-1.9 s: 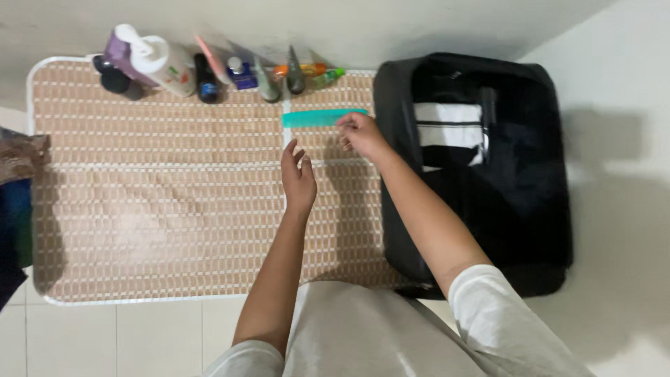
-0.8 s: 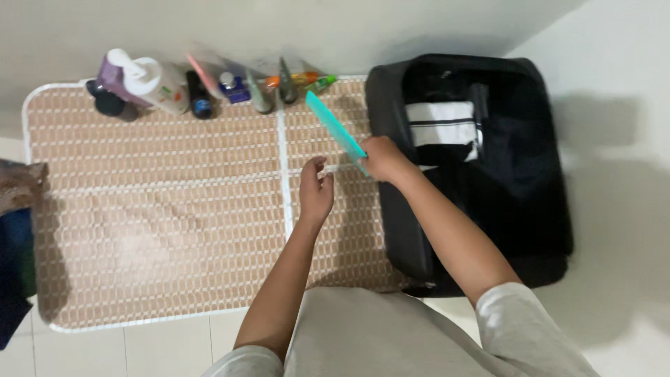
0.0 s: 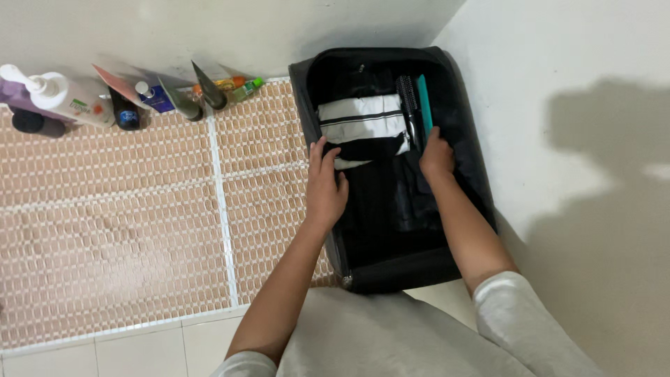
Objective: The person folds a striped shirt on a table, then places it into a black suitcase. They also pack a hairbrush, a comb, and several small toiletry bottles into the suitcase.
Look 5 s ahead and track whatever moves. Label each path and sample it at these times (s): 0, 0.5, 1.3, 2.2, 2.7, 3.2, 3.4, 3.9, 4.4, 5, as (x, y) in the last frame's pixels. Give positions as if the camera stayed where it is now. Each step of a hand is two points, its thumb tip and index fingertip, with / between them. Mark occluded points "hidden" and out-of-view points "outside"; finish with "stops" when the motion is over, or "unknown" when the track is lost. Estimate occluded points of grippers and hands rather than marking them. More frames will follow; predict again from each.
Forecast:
teal comb: (425, 109) (421, 104) (409, 109) stops
slim orange tube: (222, 85) (222, 85) (222, 85) (222, 85) (242, 91) (253, 102) (247, 122) (399, 132) (419, 138) (416, 136)
left hand: (340, 175)/(338, 150) (341, 173)/(339, 150) (282, 159)/(275, 141) (198, 191)/(188, 166) (199, 187)/(184, 167) (214, 183)/(207, 164) (221, 175)/(215, 157) (318, 173)/(316, 154) (331, 175)/(332, 162) (326, 171)/(328, 162)
right hand: (430, 153)/(437, 131) (427, 139)/(426, 132) (302, 128)/(309, 132) (229, 97)/(219, 78) (245, 97)/(242, 85) (246, 113)/(248, 105) (239, 130)/(248, 119) (391, 149)/(400, 135) (422, 151)/(423, 152) (417, 151)/(419, 153)

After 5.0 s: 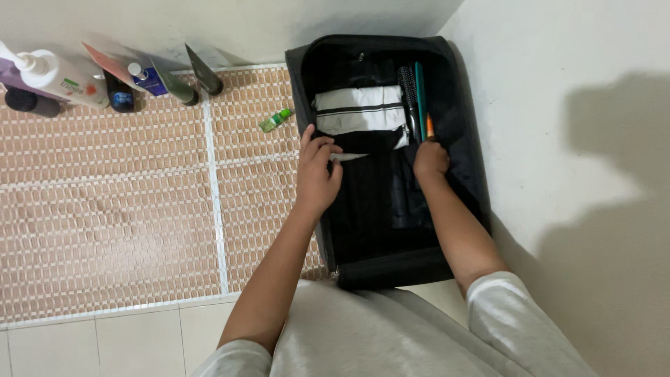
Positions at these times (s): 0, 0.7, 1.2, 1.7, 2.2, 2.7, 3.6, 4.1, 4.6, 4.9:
small green spray bottle: (275, 120) (275, 120) (295, 112) (249, 117) (290, 137) (426, 146) (421, 116) (426, 92) (432, 91) (432, 91)
left hand: (334, 161)/(337, 152) (258, 161)/(249, 138) (188, 169)/(179, 151) (211, 165)/(203, 147) (285, 161)/(277, 139) (344, 168)/(347, 162) (349, 159)/(352, 154) (347, 160)/(349, 151) (338, 152)/(340, 147) (302, 156)/(301, 148)
right hand: (429, 144)/(431, 146) (284, 118)/(284, 116) (291, 108)/(295, 124) (245, 124)/(250, 122) (282, 150)/(290, 142) (420, 155)/(429, 154) (417, 129)/(429, 117) (428, 102)/(429, 101) (397, 120)/(400, 121) (337, 141)/(340, 143)

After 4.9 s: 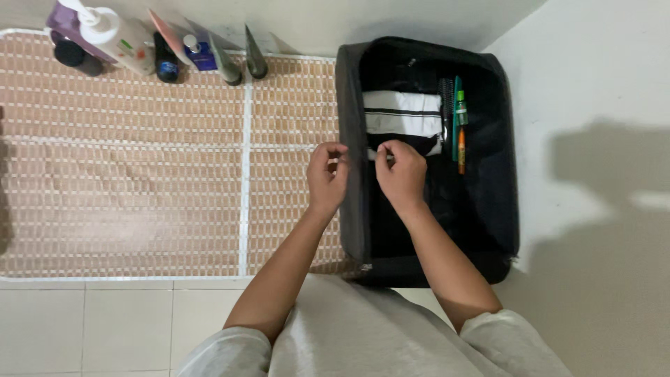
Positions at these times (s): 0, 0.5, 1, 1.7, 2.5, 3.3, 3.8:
light green tube with black cap: (225, 63) (225, 63) (224, 64) (229, 104) (408, 108) hidden hidden
left hand: (342, 157)/(343, 149) (221, 141)/(204, 118) (183, 152)/(170, 133) (238, 137)/(224, 111) (366, 161)/(353, 132) (360, 153)/(350, 129) (305, 147)/(298, 127)
right hand: (380, 147)/(383, 149) (257, 115)/(260, 115) (228, 83)/(238, 67) (231, 101)/(246, 110) (389, 121)/(409, 110) (357, 94)/(362, 85) (386, 85)/(399, 73)

